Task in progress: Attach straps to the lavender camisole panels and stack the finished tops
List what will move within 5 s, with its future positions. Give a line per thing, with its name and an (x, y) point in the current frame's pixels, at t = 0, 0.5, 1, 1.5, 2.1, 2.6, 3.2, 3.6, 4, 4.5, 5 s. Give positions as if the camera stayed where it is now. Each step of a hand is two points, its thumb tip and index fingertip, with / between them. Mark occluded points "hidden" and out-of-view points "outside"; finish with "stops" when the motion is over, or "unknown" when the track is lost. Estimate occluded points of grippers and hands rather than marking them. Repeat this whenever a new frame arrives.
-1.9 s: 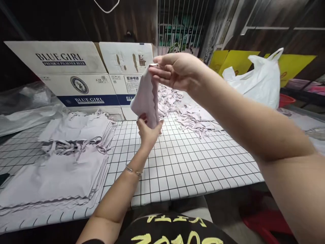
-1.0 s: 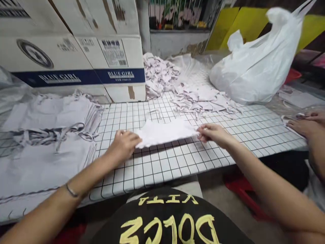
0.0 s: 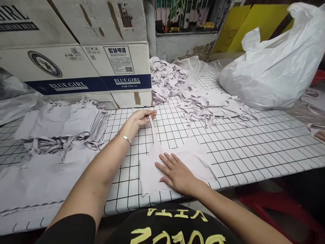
lavender camisole with straps: (177, 166) (171, 167) (170, 169) (170, 169) (170, 171) (170, 172) (168, 171) (171, 168) (170, 163) (170, 164) (173, 162)
left hand: (152, 113)/(154, 110) (161, 133)/(171, 133) (162, 133)/(170, 125) (158, 164)/(155, 161) (156, 161)/(155, 166) (156, 162)/(155, 167) (158, 161)/(156, 164) (165, 195)/(167, 171) (211, 202)/(218, 179) unknown
right hand: (161, 180)/(155, 164) (169, 147)/(163, 142) (162, 148)/(160, 148) (164, 145)/(164, 144) (153, 159)/(160, 158) (153, 160)/(159, 159) (155, 159)/(157, 153) (169, 126)/(171, 125) (187, 127)/(192, 123) (185, 128)/(188, 126) (190, 101)/(189, 107)

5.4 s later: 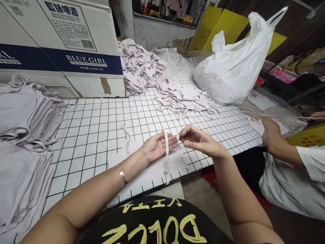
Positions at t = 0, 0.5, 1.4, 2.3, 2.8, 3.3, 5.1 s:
lavender camisole with straps: (148, 166) (148, 167) (149, 160) (146, 164) (146, 165) (146, 165) (7, 154)
left hand: (165, 131)/(173, 134) (169, 130)/(171, 128) (159, 148)/(154, 147) (157, 148)/(154, 153) stops
right hand: (184, 148)/(179, 139) (175, 161)/(170, 162) (171, 131)/(172, 131) (155, 146)/(161, 140) (154, 148)/(161, 143) (162, 146)/(160, 145) outside

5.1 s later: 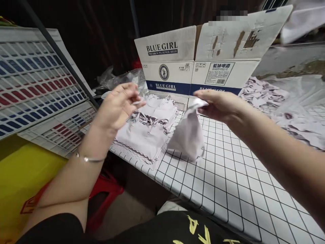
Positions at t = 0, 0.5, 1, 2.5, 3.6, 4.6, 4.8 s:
lavender camisole with straps: (189, 132) (180, 77) (141, 100) hidden hidden (179, 138) (179, 138)
lavender camisole with straps: hidden hidden hidden outside outside (236, 182) (240, 176)
left hand: (136, 91)/(137, 90) (184, 115)/(181, 109) (122, 98)/(121, 94) (233, 127)/(230, 126) outside (223, 162)/(220, 153) (239, 159)/(235, 156)
right hand: (196, 96)/(195, 95) (201, 26)/(201, 15) (175, 91)/(174, 89) outside unknown

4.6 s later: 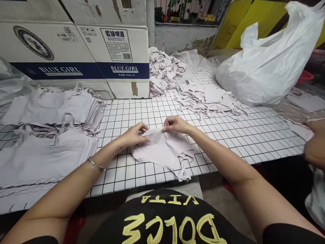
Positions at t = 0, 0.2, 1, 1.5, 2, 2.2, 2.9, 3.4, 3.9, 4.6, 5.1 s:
lavender camisole with straps: (164, 149) (163, 144) (160, 129) (157, 98) (170, 80) (168, 142) (167, 150) (156, 152) (155, 150) (152, 150) (150, 154)
left hand: (151, 139)/(149, 132) (159, 130)/(158, 129) (152, 113)/(149, 114) (119, 67)/(117, 76) (123, 86)/(125, 92) (131, 155)/(139, 156) (146, 160)/(147, 163) (131, 140)/(127, 138) (134, 134)/(129, 135) (132, 135)/(136, 140) (132, 132)/(135, 129)
right hand: (162, 130)/(166, 128) (166, 126)/(170, 122) (178, 124)/(177, 122) (200, 95)/(195, 95) unknown

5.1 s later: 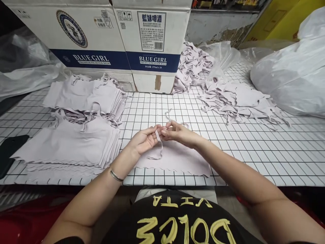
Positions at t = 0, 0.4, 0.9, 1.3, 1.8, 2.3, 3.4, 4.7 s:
lavender camisole with straps: (174, 156) (165, 152) (165, 153) (169, 150) (168, 151) (168, 152) (168, 153) (163, 150)
left hand: (155, 129)/(158, 126) (153, 125)/(154, 122) (153, 125)/(156, 128) (156, 145)/(153, 140) (156, 142)/(154, 142) (159, 143)/(157, 142) (159, 141)/(156, 147) (201, 181)/(209, 162)
right hand: (165, 131)/(167, 128) (161, 151)/(159, 155) (172, 151)/(173, 154) unknown

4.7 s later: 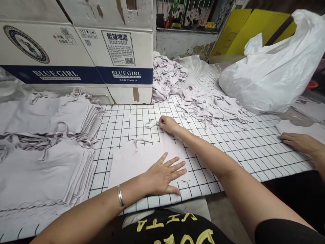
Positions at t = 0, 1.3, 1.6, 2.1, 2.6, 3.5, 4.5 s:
lavender camisole with straps: (145, 165) (147, 166) (147, 166) (151, 164) stops
left hand: (184, 195)/(191, 170) (178, 153)/(182, 148) (175, 159)/(178, 160) (164, 152)/(163, 151) (161, 155)/(160, 155) (165, 154)/(164, 157) (128, 164)/(120, 162)
right hand: (158, 124)/(161, 123) (178, 190)/(170, 190) (194, 216)/(190, 219) (189, 145)/(184, 145) (173, 138)/(174, 137) (167, 152)/(168, 148) (178, 155)/(189, 156)

